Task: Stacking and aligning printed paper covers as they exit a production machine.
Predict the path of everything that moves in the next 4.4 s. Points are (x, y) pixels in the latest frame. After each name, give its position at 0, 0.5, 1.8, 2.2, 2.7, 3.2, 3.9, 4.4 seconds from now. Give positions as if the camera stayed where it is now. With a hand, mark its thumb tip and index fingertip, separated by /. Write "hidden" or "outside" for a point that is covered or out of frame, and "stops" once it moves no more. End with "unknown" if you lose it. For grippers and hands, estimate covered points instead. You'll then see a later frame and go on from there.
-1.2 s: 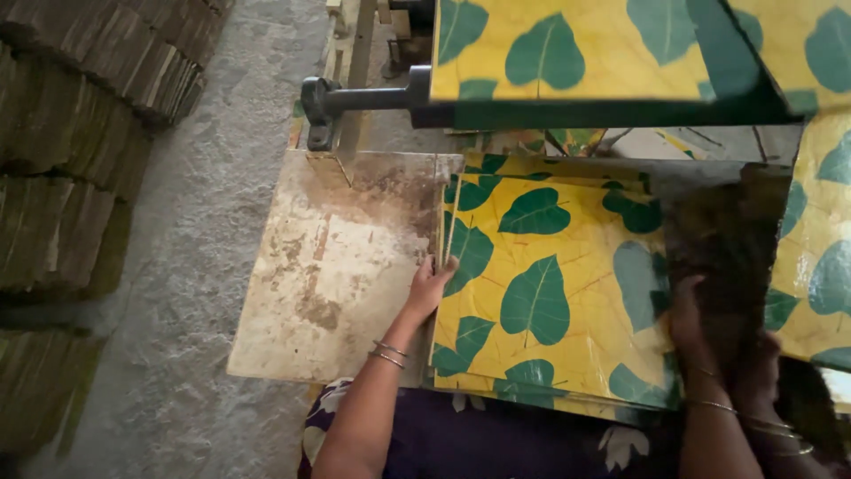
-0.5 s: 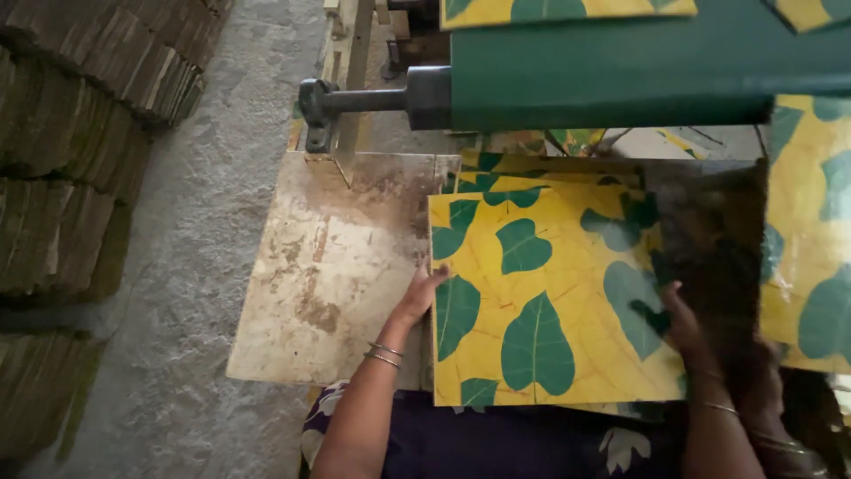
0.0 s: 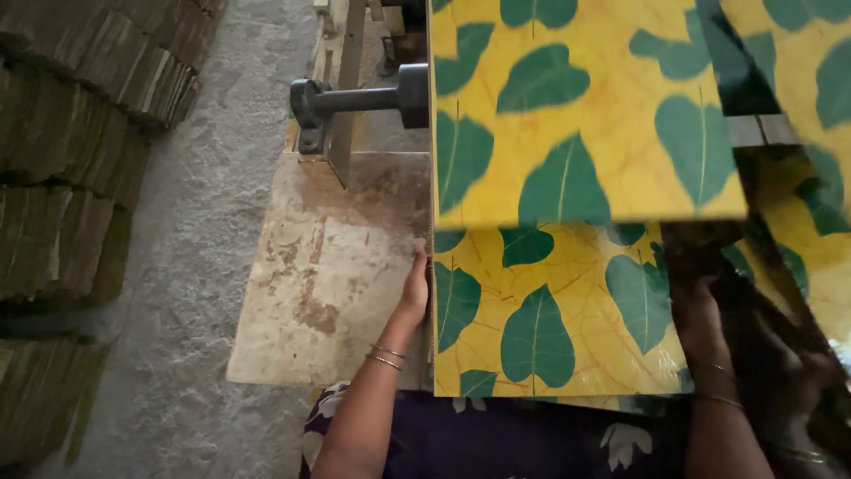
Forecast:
yellow leaf-print sheet: (578, 96) (547, 272) hidden hidden hidden hidden hidden hidden
yellow leaf-print sheet: hidden (563, 8) (548, 276) hidden hidden hidden hidden hidden
yellow leaf-print sheet: hidden hidden (569, 53) (569, 53) (550, 270) hidden hidden hidden
yellow leaf-print sheet: hidden hidden hidden hidden (570, 33) (565, 250) (551, 277) hidden
yellow leaf-print sheet: hidden hidden hidden hidden hidden hidden (567, 95) (552, 281)
left hand: (417, 245)/(445, 247) (429, 249)/(456, 260) (435, 251)/(445, 253) (414, 247)/(452, 250) (439, 255)/(446, 247) (416, 250)/(450, 258) (399, 246)/(445, 245) (448, 262)/(449, 256)
right hand: (702, 271)/(660, 268) (664, 282)/(644, 277) (678, 270)/(671, 270) (673, 272)/(682, 266) (672, 271)/(682, 268) (694, 314)/(702, 284) (668, 282)/(699, 269) (682, 288)/(674, 277)

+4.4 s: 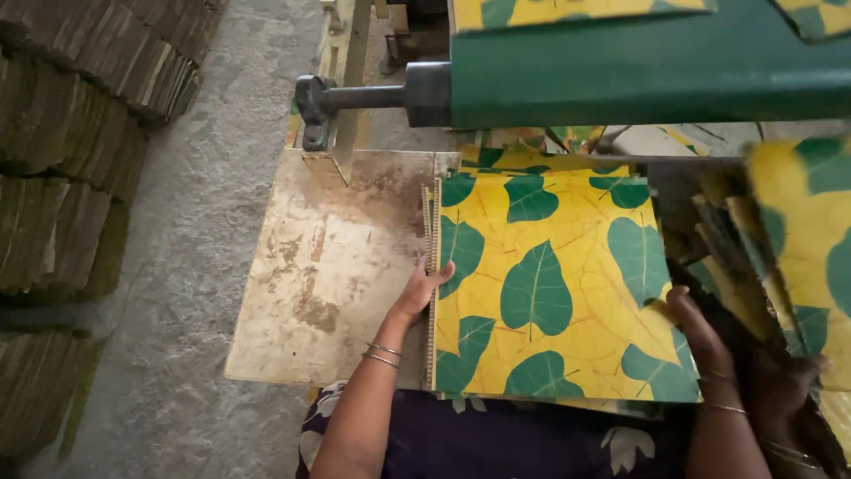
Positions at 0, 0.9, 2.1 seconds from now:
yellow leaf-print sheet: (578, 12) (557, 263) hidden
yellow leaf-print sheet: hidden (564, 4) (549, 259)
left hand: (453, 260)/(453, 254) (438, 256)/(454, 256) (419, 248)/(452, 256)
right hand: (685, 291)/(677, 280) (696, 307)/(690, 295) (695, 285)/(720, 260)

